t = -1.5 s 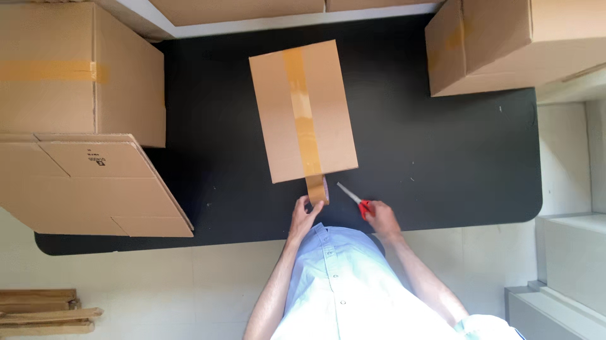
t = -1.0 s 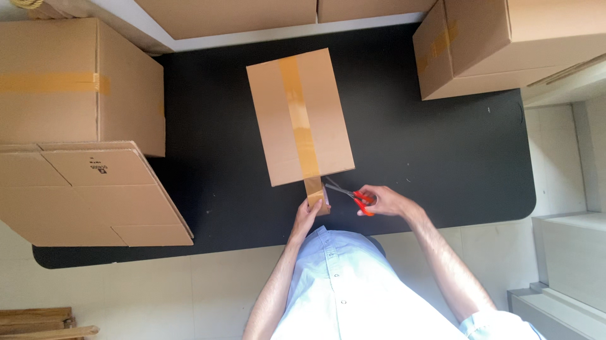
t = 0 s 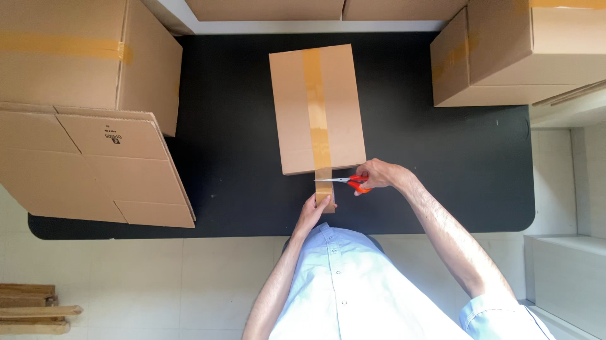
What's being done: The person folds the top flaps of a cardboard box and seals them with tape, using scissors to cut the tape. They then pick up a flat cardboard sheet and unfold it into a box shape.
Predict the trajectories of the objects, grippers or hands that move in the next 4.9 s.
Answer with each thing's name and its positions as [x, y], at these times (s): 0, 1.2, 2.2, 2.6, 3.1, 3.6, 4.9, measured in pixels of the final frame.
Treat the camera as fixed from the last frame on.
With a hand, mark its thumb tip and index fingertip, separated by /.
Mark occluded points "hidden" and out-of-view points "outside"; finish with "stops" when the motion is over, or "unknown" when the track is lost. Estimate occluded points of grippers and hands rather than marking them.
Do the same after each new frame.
brown tape roll: [326, 199] [259, 196] [235, 194] stops
red-handled scissors: [347, 180] [350, 197] stops
left hand: [333, 196]/[330, 192] [276, 198]/[268, 192] [319, 174]/[320, 176] [319, 175]/[318, 175] [318, 171]/[317, 171] [319, 165]/[317, 166] [327, 165]/[310, 140]
right hand: [356, 194]/[358, 179] [357, 211]/[361, 195] [330, 173]/[327, 174] [328, 172]/[327, 174] [329, 169]/[328, 172] stops

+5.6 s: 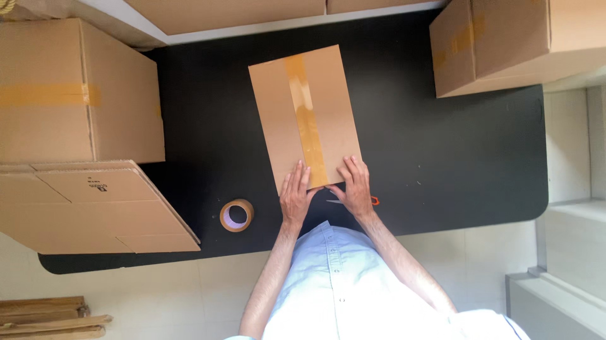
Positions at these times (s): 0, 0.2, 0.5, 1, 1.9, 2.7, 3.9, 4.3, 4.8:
small taped cardboard box: [307, 119] [307, 119] [307, 119] [307, 119] [307, 119] [310, 126] [386, 148] [391, 127] [394, 87]
left hand: [323, 187]/[309, 166] [321, 187]/[309, 165] [313, 185]/[310, 166] [291, 149]/[282, 129] [292, 150]/[285, 129] [276, 157]/[265, 143] [355, 201]/[321, 167] [337, 159]/[319, 145] [344, 126]/[324, 113]
right hand: [327, 185]/[338, 167] [326, 185]/[337, 165] [330, 183]/[337, 163] [305, 171]/[296, 149] [292, 64]/[278, 42] [352, 108]/[352, 94] [407, 182]/[469, 176] [439, 163]/[459, 154] [442, 115]/[459, 118]

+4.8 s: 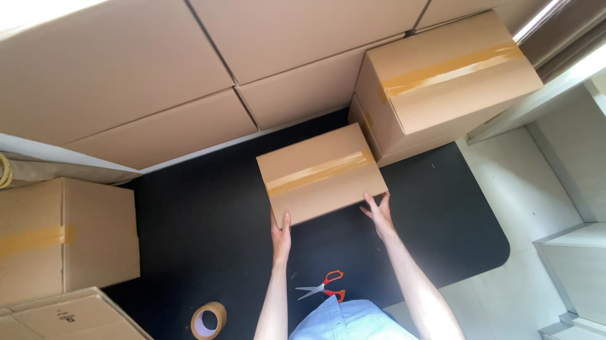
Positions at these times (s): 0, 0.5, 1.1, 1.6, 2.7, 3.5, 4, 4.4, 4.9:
small taped cardboard box: [321, 175] [317, 151] [319, 144] [320, 136] stops
foldable cardboard box with printed logo: [66, 323] [66, 323] [66, 323] [66, 323] [66, 323] outside outside outside outside
left hand: [289, 214]/[272, 205] [285, 186]/[270, 181] [284, 177]/[270, 173] [293, 260]/[297, 256] outside/[208, 336] [163, 331]/[154, 331] [152, 336]/outside outside outside
right hand: [362, 190]/[385, 187] [357, 158]/[377, 161] [358, 156]/[376, 161] [355, 242]/[351, 238] [226, 288]/[221, 294] [116, 296]/[101, 280] [109, 303]/[101, 295] [101, 320]/[89, 315] outside

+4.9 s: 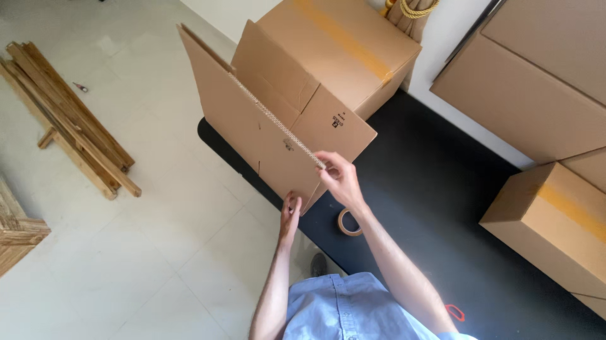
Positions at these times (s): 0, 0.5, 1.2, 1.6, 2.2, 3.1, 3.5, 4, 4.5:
foldable cardboard box with printed logo: [258, 135] [243, 138] [272, 162] [331, 192] [468, 255] [524, 229] [497, 210] [489, 205] [485, 208]
left hand: [299, 195]/[290, 192] [269, 169]/[264, 160] [296, 182]/[275, 168] [341, 198]/[316, 174] [466, 247]/[455, 204] [543, 247]/[524, 209] [519, 235]/[495, 198] [482, 239]/[467, 206] [471, 247]/[468, 207]
right hand: [316, 170]/[314, 155] [299, 193]/[293, 183] [352, 183]/[348, 178] [439, 212]/[438, 197] [601, 334]/[596, 325] [523, 328]/[513, 323] [455, 286]/[474, 284] [480, 280]/[471, 253] [477, 232]/[492, 203]

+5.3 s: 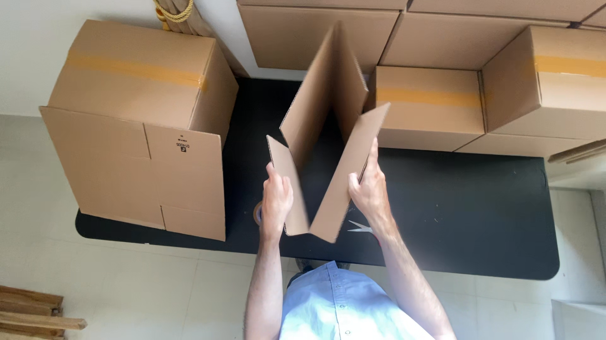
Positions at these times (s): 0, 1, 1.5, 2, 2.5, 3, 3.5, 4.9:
foldable cardboard box with printed logo: [324, 142] [330, 138] [323, 135] [314, 136] [322, 134] [315, 136] [311, 141] [313, 140]
left hand: [279, 180]/[274, 166] [317, 216]/[305, 199] [340, 205]/[316, 201] [345, 186]/[322, 191] [338, 182]/[323, 178] [330, 187]/[311, 187] [334, 184]/[315, 183] [315, 164]/[306, 175]
right hand: [357, 180]/[374, 141] [385, 148]/[388, 118] [385, 138]/[384, 109] [371, 151]/[367, 116] [383, 171]/[375, 138] [383, 167]/[373, 144] [340, 184]/[342, 172] [329, 170]/[327, 164]

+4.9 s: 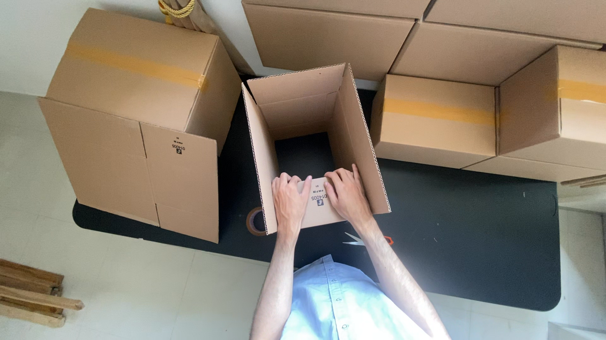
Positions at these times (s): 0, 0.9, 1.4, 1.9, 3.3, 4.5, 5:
left hand: [311, 178]/[301, 186] [288, 98]/[270, 75] [296, 95]/[281, 67] [308, 134]/[289, 115] [313, 153]/[297, 131] [313, 153]/[298, 130] [302, 151]/[298, 130]
right hand: [325, 184]/[324, 176] [339, 179]/[349, 152] [341, 176]/[354, 149] [341, 176]/[350, 149] [328, 190]/[316, 182] [319, 162]/[327, 138] [314, 169]/[321, 146]

